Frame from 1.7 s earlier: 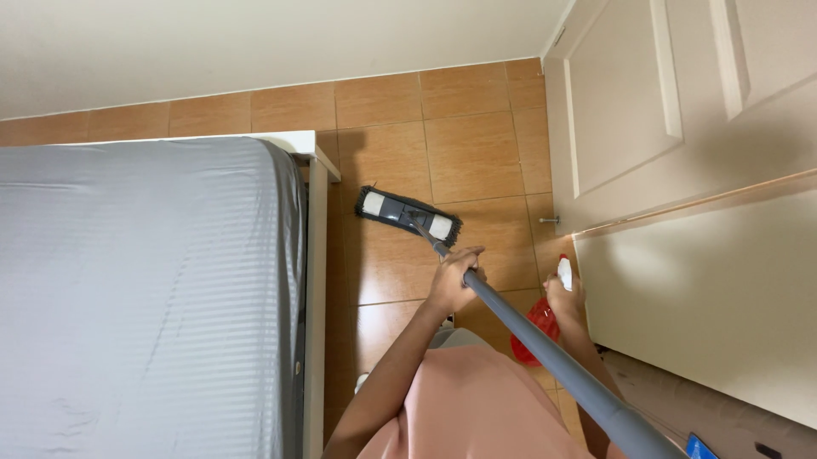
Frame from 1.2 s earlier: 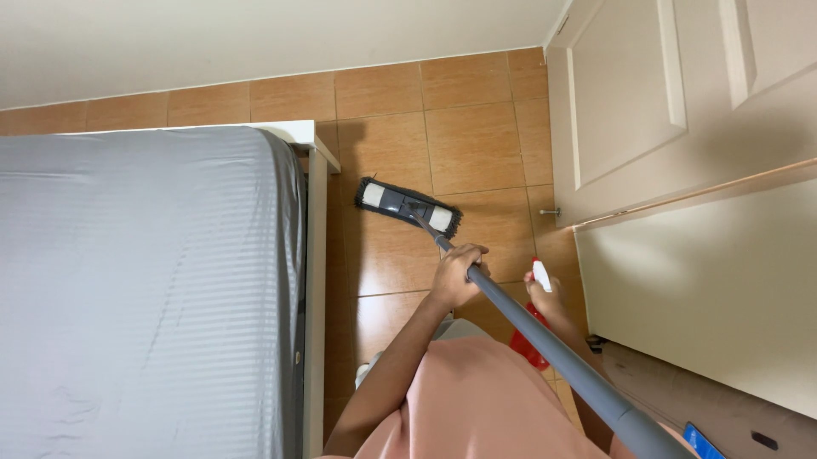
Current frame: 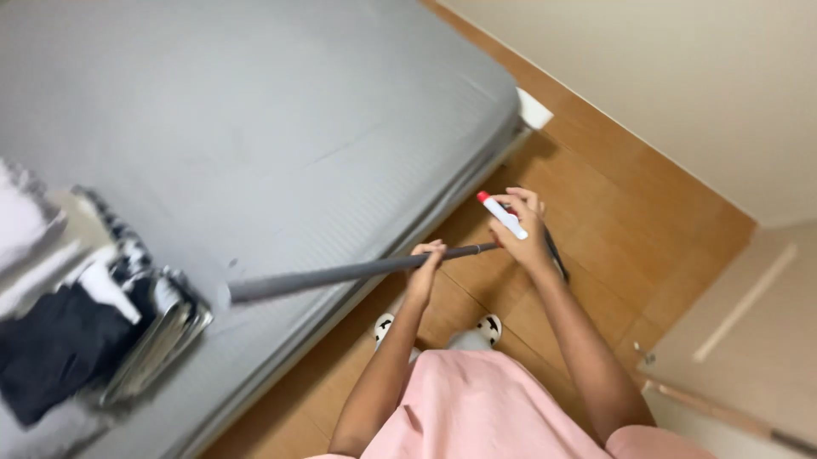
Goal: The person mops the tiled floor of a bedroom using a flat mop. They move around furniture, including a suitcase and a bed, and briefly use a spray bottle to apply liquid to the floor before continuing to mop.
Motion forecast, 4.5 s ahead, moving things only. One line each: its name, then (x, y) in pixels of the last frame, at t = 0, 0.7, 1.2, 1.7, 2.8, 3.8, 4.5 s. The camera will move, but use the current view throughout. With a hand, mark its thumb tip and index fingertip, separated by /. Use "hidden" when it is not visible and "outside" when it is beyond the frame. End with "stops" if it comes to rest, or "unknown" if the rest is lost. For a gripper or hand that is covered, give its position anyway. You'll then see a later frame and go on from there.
grey flat mop: (470, 250) (360, 311) (336, 314) (413, 278) (667, 265) (723, 271) (739, 304)
red spray bottle with white nozzle: (507, 227) (266, 261) (283, 262) stops
left hand: (442, 249)/(440, 252) (248, 362)/(262, 354) (178, 398)/(205, 375) (201, 352)/(229, 350) (545, 350)/(549, 327) (649, 408)/(631, 370) (692, 456)/(675, 436)
right hand: (497, 220)/(497, 198) (247, 263)/(254, 253) (298, 282)/(297, 247) (372, 294)/(375, 306) (589, 291)/(599, 289) (638, 303)/(661, 303) (671, 336)/(670, 336)

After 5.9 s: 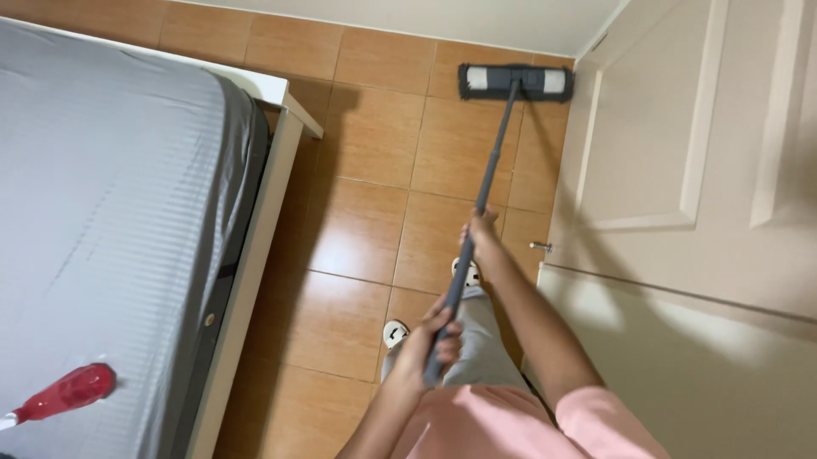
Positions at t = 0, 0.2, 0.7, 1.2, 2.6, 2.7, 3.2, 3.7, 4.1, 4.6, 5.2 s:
grey flat mop: (494, 156) (508, 122) (433, 216) (369, 165) (374, 72) (364, 48) outside outside outside outside outside
left hand: (445, 312)/(449, 292) (484, 264)/(482, 250) (366, 455)/(375, 420) (342, 353)/(351, 328) (472, 180)/(470, 173) (473, 127)/(467, 121) outside outside outside outside outside
right hand: (477, 206)/(474, 213) (500, 172)/(502, 177) (405, 298)/(420, 282) (378, 232)/(397, 209) (406, 139)/(404, 125) (398, 109)/(398, 102) (414, 42)/(422, 48) (470, 35)/(475, 31) outside outside outside

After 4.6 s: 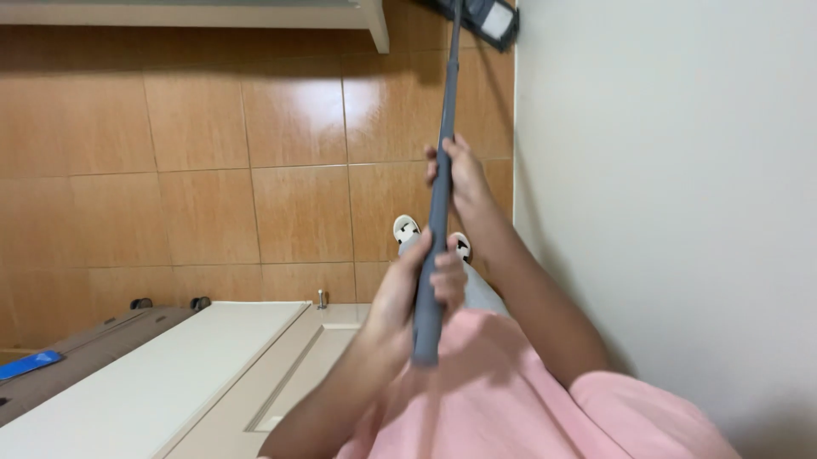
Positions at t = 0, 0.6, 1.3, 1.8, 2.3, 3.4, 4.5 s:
grey flat mop: (452, 70) outside outside outside outside outside outside
left hand: (425, 230)/(448, 242) (495, 52)/(509, 69) (374, 30)/(399, 35) outside outside outside outside
right hand: (447, 137)/(444, 136) outside outside outside outside outside outside

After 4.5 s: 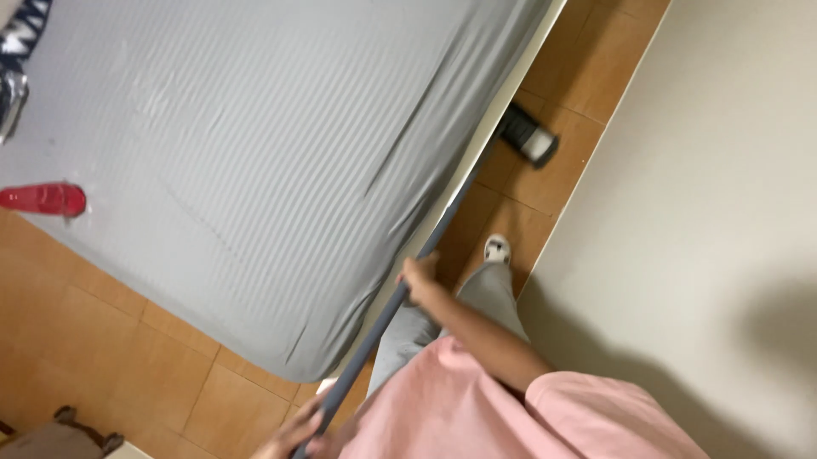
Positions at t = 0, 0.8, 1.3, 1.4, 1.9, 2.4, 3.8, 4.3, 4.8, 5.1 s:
grey flat mop: (451, 212) (476, 246) (350, 396) (320, 435) outside outside outside outside outside outside
left hand: (320, 415)/(333, 387) (424, 378)/(431, 355) outside outside outside outside outside outside outside outside
right hand: (408, 263)/(420, 254) (456, 279)/(464, 267) outside/(305, 439) outside outside/(334, 450) outside (170, 429)/(193, 429) (47, 389)/(85, 403) (79, 349)/(106, 358) (44, 324)/(65, 345)

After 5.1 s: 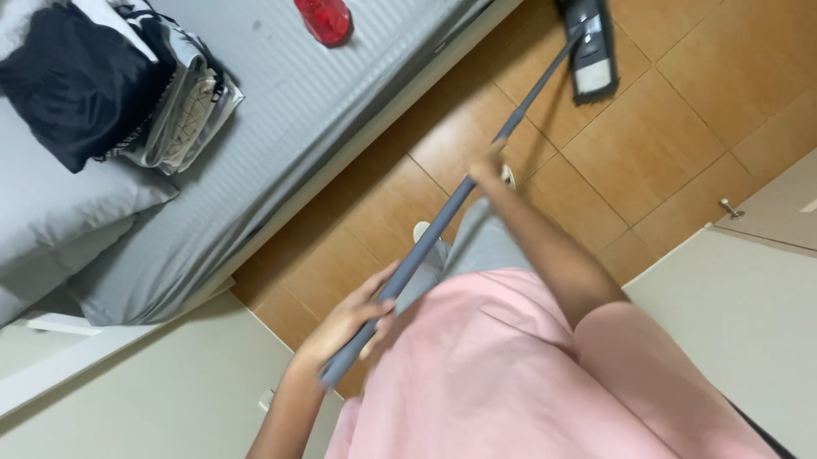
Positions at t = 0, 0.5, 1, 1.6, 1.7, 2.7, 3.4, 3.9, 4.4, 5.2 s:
grey flat mop: (516, 117) (428, 169) (516, 113) (484, 125) (456, 156) (474, 156) (312, 368) (377, 355) (603, 267) (739, 117)
left hand: (390, 305)/(399, 266) (316, 379)/(330, 338) (381, 338)/(395, 290) (423, 273)/(423, 242) (372, 311)/(381, 279) (422, 296)/(423, 274) outside (204, 448)/(237, 431) (485, 358)/(486, 340) (560, 146)/(571, 149)
right hand: (475, 154)/(510, 137) (402, 217)/(430, 186) (465, 177)/(478, 156) (470, 166)/(484, 151) (435, 204)/(453, 188) (453, 206)/(468, 186) (166, 447)/(188, 442) (289, 380)/(293, 382) (531, 310)/(526, 305) (603, 138)/(632, 150)

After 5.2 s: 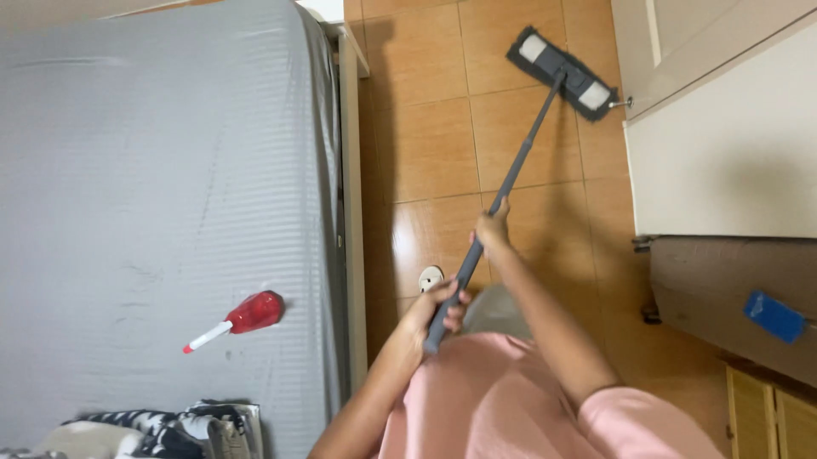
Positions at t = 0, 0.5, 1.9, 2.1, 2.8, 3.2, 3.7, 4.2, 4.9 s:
grey flat mop: (526, 145) outside outside outside outside outside outside outside (587, 87)
left hand: (453, 277)/(462, 267) (493, 76)/(497, 75) outside outside outside outside outside outside outside
right hand: (482, 211)/(507, 195) (511, 58)/(535, 42) outside outside outside outside outside outside (678, 139)/(670, 102)

